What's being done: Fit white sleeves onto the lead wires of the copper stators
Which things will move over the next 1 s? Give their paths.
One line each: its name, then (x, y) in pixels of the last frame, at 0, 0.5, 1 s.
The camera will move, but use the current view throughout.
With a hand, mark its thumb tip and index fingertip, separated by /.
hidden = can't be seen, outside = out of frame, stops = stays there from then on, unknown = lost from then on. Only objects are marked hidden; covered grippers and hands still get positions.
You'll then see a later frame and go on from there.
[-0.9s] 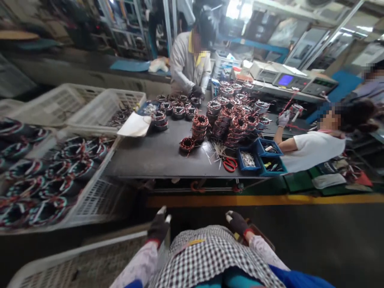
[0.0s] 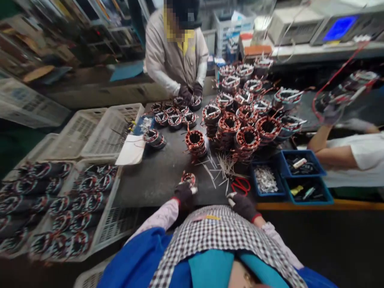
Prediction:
copper-wound stator: (188, 180) (189, 127) (195, 140)
short stack of copper stators: (196, 145) (196, 145) (200, 153)
left hand: (200, 193)/(199, 185) (189, 145)/(191, 133) (199, 149)/(194, 145)
right hand: (230, 202)/(226, 203) (222, 204)/(216, 204) (249, 162)/(250, 156)

